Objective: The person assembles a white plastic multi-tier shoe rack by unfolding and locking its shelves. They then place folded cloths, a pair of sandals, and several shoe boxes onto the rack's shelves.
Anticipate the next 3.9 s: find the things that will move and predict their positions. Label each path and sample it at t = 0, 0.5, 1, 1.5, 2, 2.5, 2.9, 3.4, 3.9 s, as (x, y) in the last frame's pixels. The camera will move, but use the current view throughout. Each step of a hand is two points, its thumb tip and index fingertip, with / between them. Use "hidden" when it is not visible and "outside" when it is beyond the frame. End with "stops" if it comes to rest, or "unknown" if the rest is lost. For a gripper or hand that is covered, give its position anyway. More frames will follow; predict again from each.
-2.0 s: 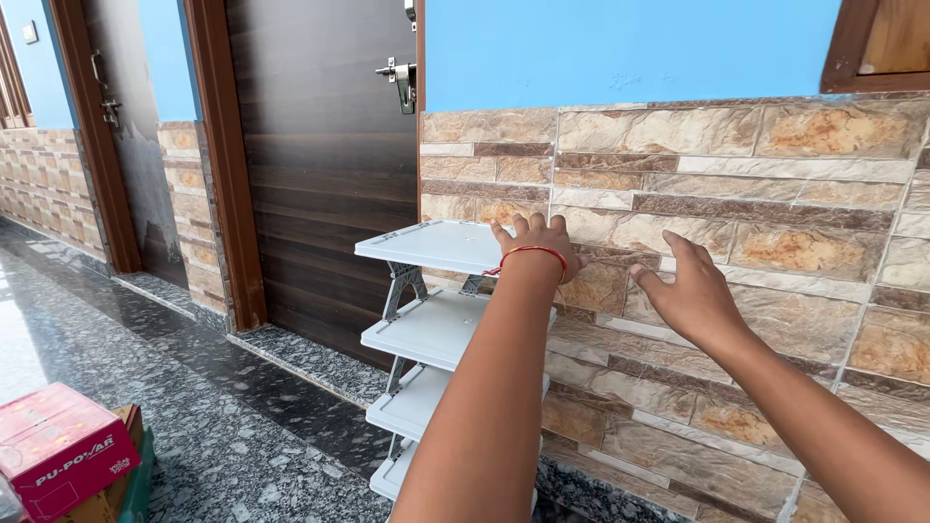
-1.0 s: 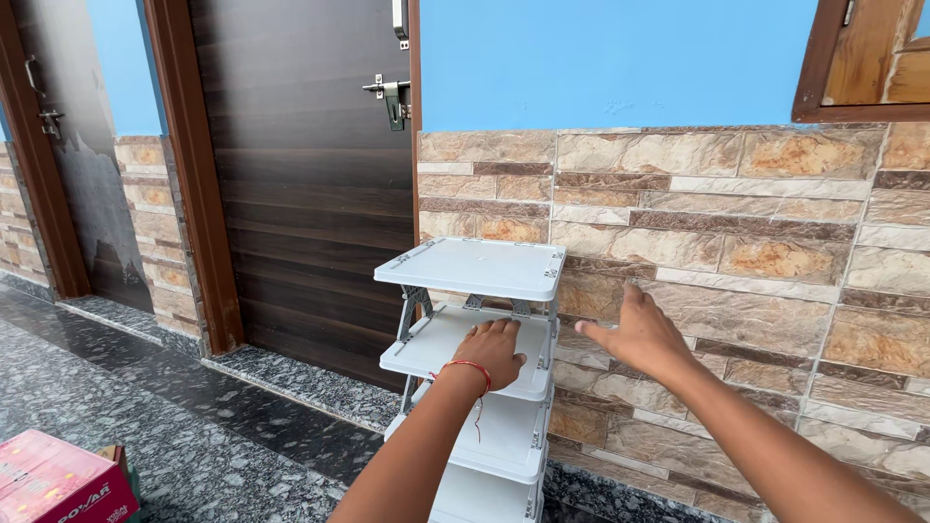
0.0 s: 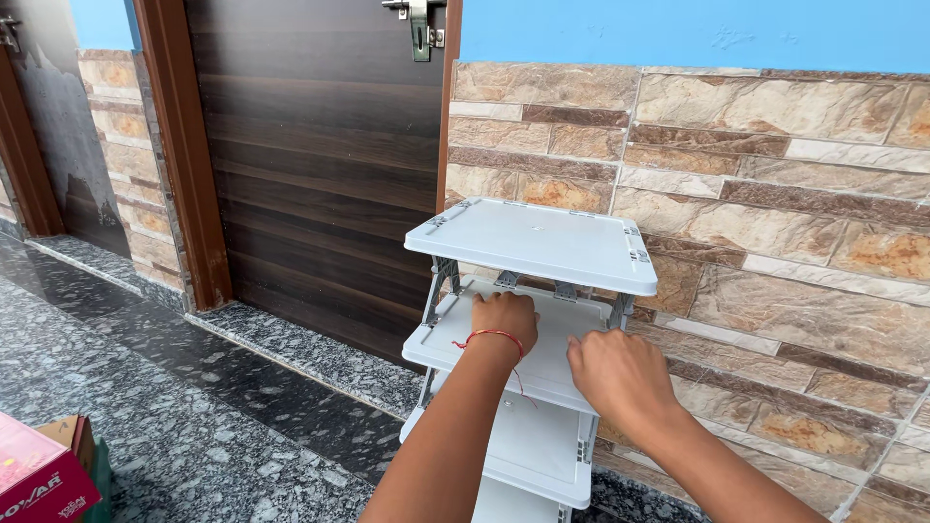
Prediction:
white plastic shoe rack: (535, 385) (566, 379) (582, 386) (544, 380) (570, 364) (534, 375) (491, 384) (487, 385) (509, 383)
left hand: (537, 321)/(525, 313) (533, 328)/(512, 330) (538, 326)/(523, 329) (467, 321)/(461, 308) (459, 325)/(423, 281) (488, 395)/(464, 396) (560, 416)/(558, 390) (570, 414)/(552, 387) (579, 429)/(572, 402)
right hand: (580, 352)/(604, 379) (538, 312)/(545, 276) (547, 299)/(555, 260) (488, 286)/(491, 254) (465, 317)/(464, 268) (467, 410)/(449, 376) (576, 414)/(590, 406) (573, 382)/(614, 352) (589, 385)/(628, 365)

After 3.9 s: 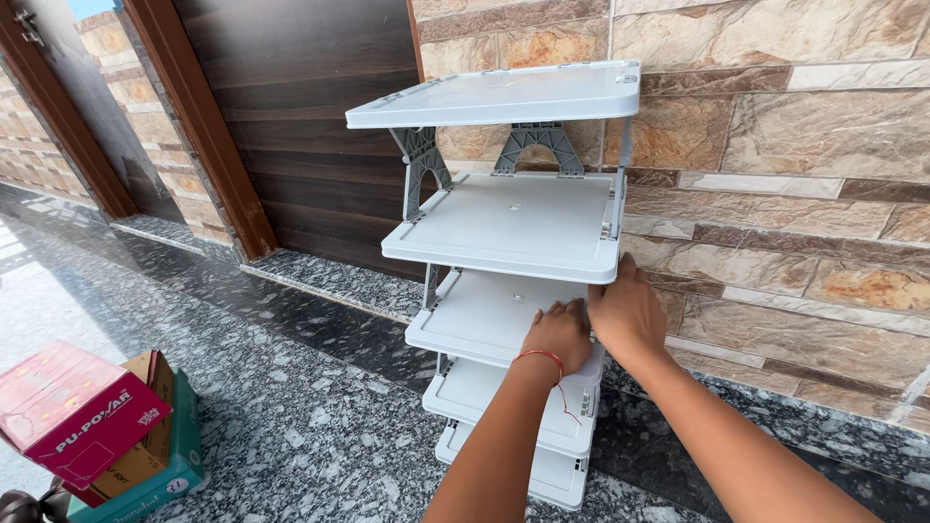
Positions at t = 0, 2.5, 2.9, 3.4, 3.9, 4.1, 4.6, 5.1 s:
white plastic shoe rack: (509, 283) (549, 300) (514, 282) (514, 303) (565, 303) (582, 315) (591, 320) (565, 307)
left hand: (583, 324)/(579, 299) (557, 263)/(543, 237) (527, 334)/(523, 314) (537, 406)/(522, 394) (687, 395)/(664, 378) (706, 375)/(686, 370) (721, 379)/(692, 373) (727, 493)/(682, 476)
right hand: (590, 278)/(635, 253) (584, 221)/(593, 195) (546, 307)/(529, 264) (558, 439)/(547, 422) (705, 403)/(693, 377) (698, 414)/(711, 367) (696, 422)/(699, 370) (700, 452)/(688, 416)

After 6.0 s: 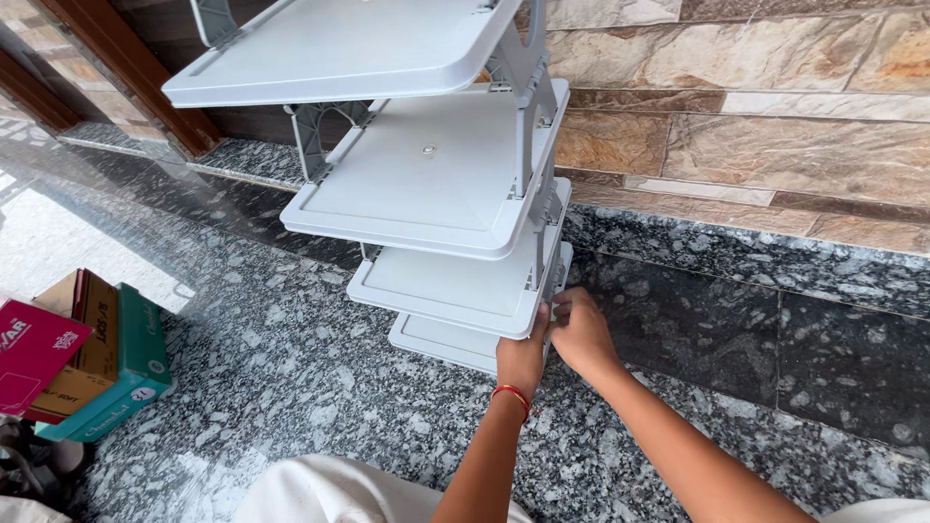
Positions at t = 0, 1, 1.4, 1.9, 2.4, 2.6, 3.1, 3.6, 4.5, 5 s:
white plastic shoe rack: (429, 167) (464, 217) (456, 256) (461, 231) (392, 255) (392, 255) (392, 255) (412, 300) (420, 255) (407, 255)
left hand: (540, 314)/(527, 309) (353, 249)/(370, 245) (359, 239)/(406, 229) (380, 230)/(427, 222) (306, 244)/(362, 227) (300, 242)/(359, 224) (329, 231)/(391, 214) (384, 223)/(389, 223) (428, 226)/(420, 197) (388, 218)/(369, 193)
right hand: (550, 324)/(557, 297) (410, 269)/(436, 242) (452, 230)/(445, 224) (478, 221)/(456, 215) (374, 286)/(383, 245) (385, 254)/(398, 237) (419, 203)/(427, 202) (396, 225)/(395, 212) (403, 226)/(403, 220) (412, 228)/(415, 225)

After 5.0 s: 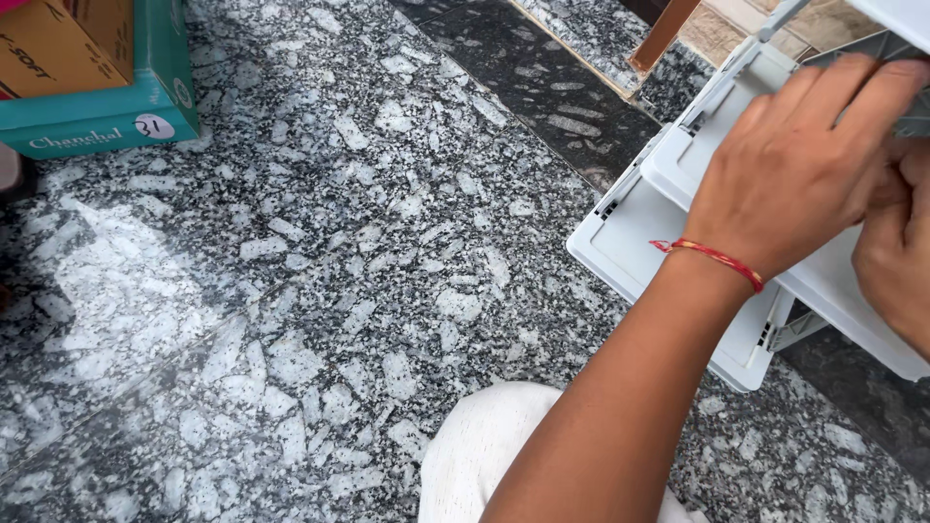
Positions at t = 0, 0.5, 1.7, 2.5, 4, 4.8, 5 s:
white plastic shoe rack: (770, 203) outside outside outside outside hidden hidden
left hand: (874, 146)/(901, 84) outside unknown
right hand: (846, 175)/(837, 169) outside unknown

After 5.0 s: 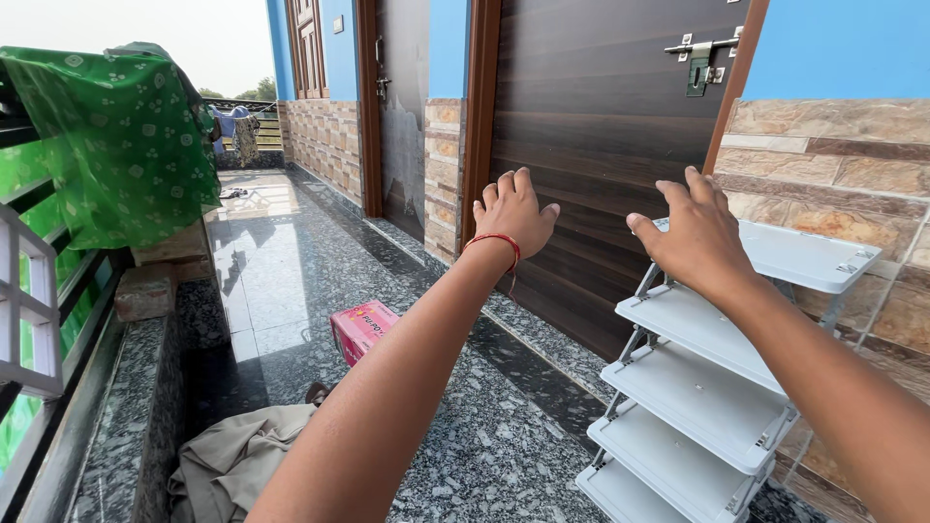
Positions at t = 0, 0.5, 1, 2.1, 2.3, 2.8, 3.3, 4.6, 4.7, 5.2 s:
beige cloth: (240, 462) (240, 462) (293, 479) (281, 433) (271, 382) (397, 283) (552, 225) (522, 332) (524, 341) (484, 441)
left hand: (556, 206)/(521, 167) (354, 322)/(317, 296) (311, 454)/(271, 421) (244, 388)/(251, 374) (243, 318)/(247, 295) (414, 207)/(399, 163) (514, 346)/(498, 325) (524, 283)/(511, 259) (515, 297)/(509, 280) (499, 383)/(485, 370)
right hand: (633, 222)/(665, 185) (400, 319)/(421, 271) (332, 444)/(348, 390) (347, 439)/(363, 379) (325, 412)/(354, 342) (415, 246)/(429, 221) (552, 155)/(560, 146) (509, 332)/(527, 300) (509, 352)/(530, 304) (495, 446)/(497, 418)

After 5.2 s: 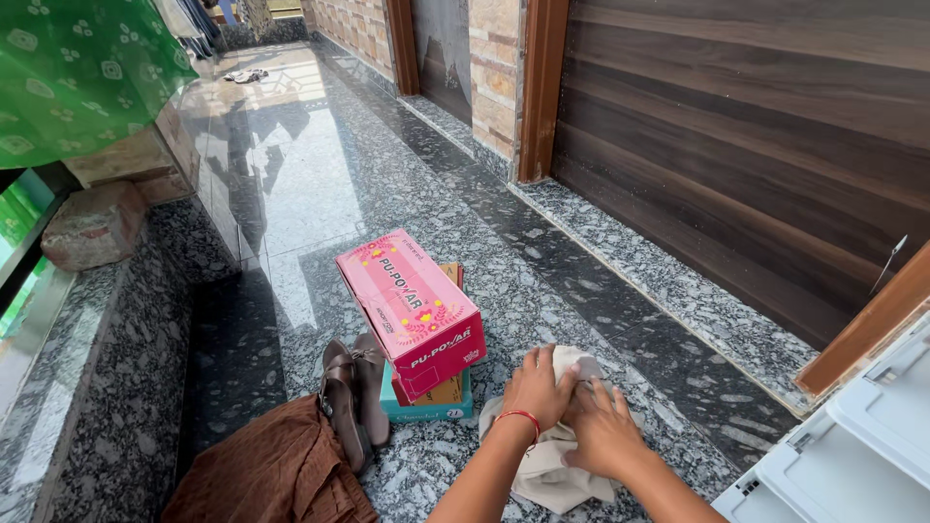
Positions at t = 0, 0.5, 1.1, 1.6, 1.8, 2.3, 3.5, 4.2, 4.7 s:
beige cloth: (552, 443) (587, 435) stops
brown cloth: (273, 472) (273, 472) (303, 498) (301, 461) (306, 422) (505, 175) outside outside outside
left hand: (574, 369)/(550, 344) (394, 372)/(378, 349) (386, 469)/(318, 435) (329, 435)/(292, 409) (310, 395)/(252, 370) (470, 156)/(375, 86) outside outside (610, 348)/(543, 299)
right hand: (570, 457)/(569, 411) (424, 371)/(424, 351) (368, 449)/(379, 385) (390, 438)/(400, 370) (402, 399)/(412, 343) (569, 226)/(541, 233) outside outside (625, 349)/(647, 289)

